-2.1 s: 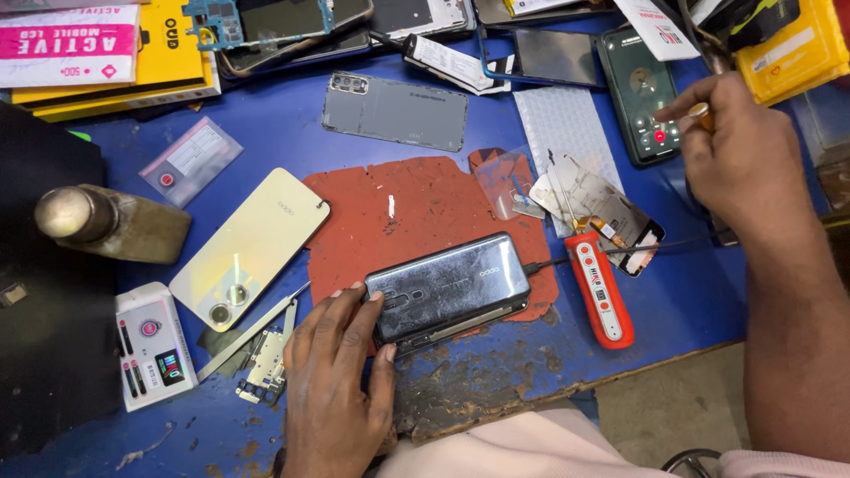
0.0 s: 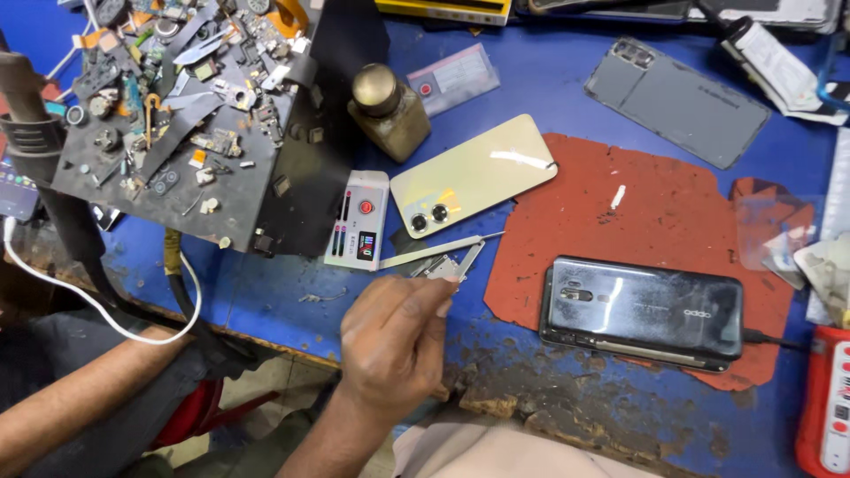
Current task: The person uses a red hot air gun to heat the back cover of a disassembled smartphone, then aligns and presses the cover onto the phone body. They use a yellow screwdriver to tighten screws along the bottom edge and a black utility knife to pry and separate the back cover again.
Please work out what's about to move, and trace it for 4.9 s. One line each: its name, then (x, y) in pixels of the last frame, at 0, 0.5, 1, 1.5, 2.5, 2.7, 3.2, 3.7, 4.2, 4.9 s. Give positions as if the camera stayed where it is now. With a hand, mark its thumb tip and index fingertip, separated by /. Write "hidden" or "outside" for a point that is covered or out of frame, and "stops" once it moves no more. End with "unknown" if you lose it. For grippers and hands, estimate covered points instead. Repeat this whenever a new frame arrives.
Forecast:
black glue tube with white and yellow label: (770, 64) (770, 64) (712, 236) (637, 457) (815, 444) outside outside (822, 471) outside outside
left hand: (440, 300)/(448, 281) (511, 321)/(537, 302) (482, 319)/(499, 308) (569, 417)/(589, 400) (503, 350)/(489, 360) (450, 279)/(471, 287) (678, 381)/(677, 343) (662, 432)/(649, 421) (455, 259)/(448, 275) (597, 369)/(643, 250)

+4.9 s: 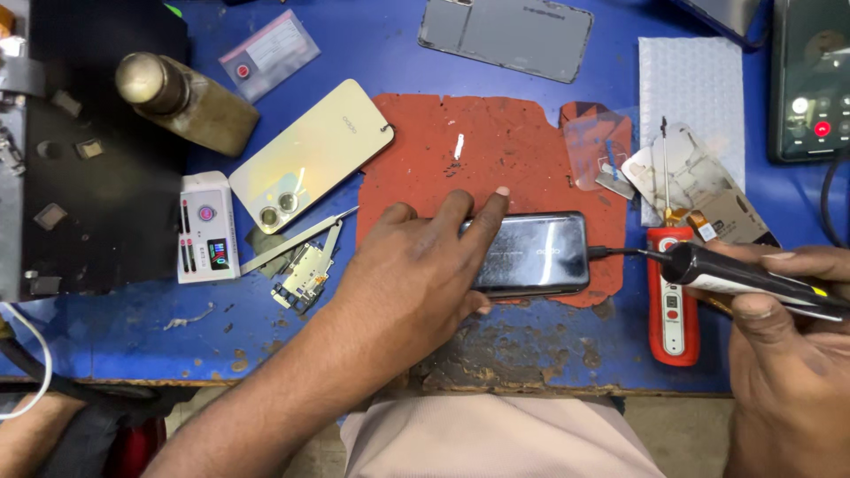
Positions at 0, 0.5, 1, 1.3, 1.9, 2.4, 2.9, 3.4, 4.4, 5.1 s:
black glue tube with white and yellow label: (754, 281) (701, 251) (495, 245) (488, 245) (488, 235) (497, 217) (524, 217) (571, 216) (647, 220) (667, 234)
dark glossy Oppo back cover: (511, 252) (455, 367) (425, 372) (427, 371) (429, 369) (429, 368) (423, 367) (417, 369) (400, 359) (392, 359)
left hand: (484, 316)/(497, 193) (461, 352)/(416, 250) (462, 369)/(389, 289) (467, 371)/(399, 290) (469, 377)/(403, 295) (468, 380)/(406, 293) (467, 377)/(400, 290) (464, 372)/(395, 288) (454, 367)/(379, 289) (450, 370)/(373, 287)
right hand: (745, 296)/(776, 283) (685, 261)/(719, 242) (526, 258)/(498, 228) (526, 252)/(492, 228) (499, 237)/(493, 214) (505, 224)/(501, 199) (539, 219)/(529, 194) (609, 224)/(581, 194) (679, 225)/(656, 195) (674, 238)/(680, 209)

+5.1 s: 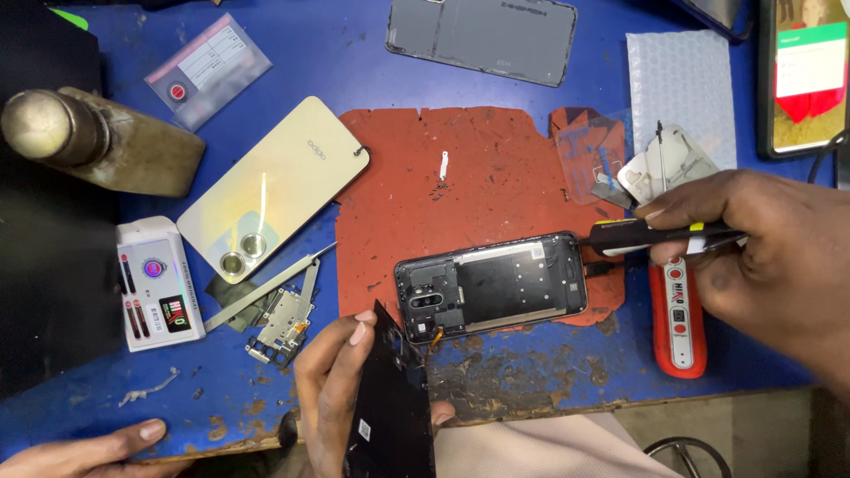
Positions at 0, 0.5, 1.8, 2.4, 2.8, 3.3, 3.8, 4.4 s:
black glue tube with white and yellow label: (661, 238) (665, 262) (640, 307) (590, 310) (555, 316) (518, 320) (512, 323) (580, 324)
dark glossy Oppo back cover: (392, 405) (390, 407) (368, 410) (369, 409) (356, 396) (375, 391) (384, 389) (370, 399)
left hand: (451, 399)/(362, 327) (448, 394)/(360, 322) (450, 391)/(367, 312) (443, 396)/(339, 298) (431, 395)/(338, 294) (436, 395)/(346, 290) (438, 391)/(353, 288) (435, 399)/(346, 296)
right hand: (668, 241)/(674, 213) (678, 268)/(678, 239) (675, 320)/(662, 299) (618, 319)/(604, 303) (564, 323)/(564, 310) (516, 335)/(527, 319) (515, 332)/(521, 320) (597, 326)/(594, 317)

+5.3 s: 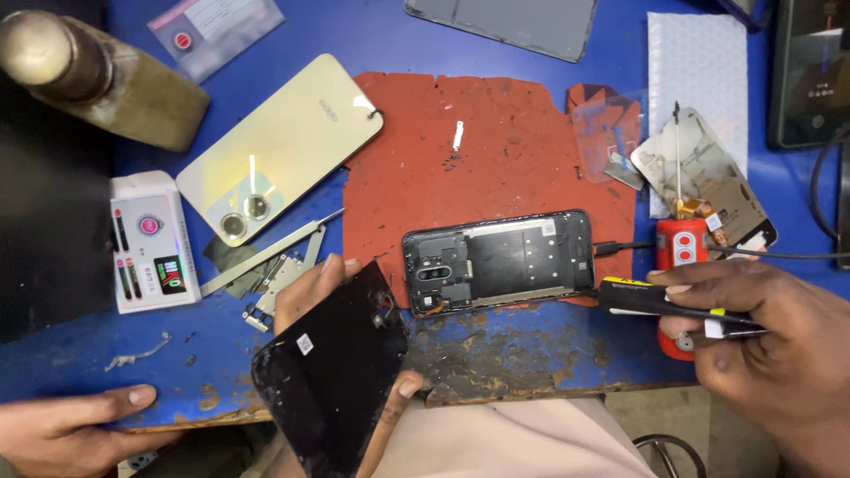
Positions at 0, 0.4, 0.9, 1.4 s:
black glue tube with white and yellow label: (675, 303) (687, 293) (688, 247) (684, 228)
dark glossy Oppo back cover: (332, 374) (326, 372) (330, 370) (363, 373)
left hand: (424, 371)/(329, 263) (420, 372)/(321, 268) (424, 371)/(329, 264) (438, 374)/(355, 270)
right hand: (706, 324)/(702, 293) (718, 319)/(710, 280) (699, 256)/(709, 230) (694, 238)/(710, 210)

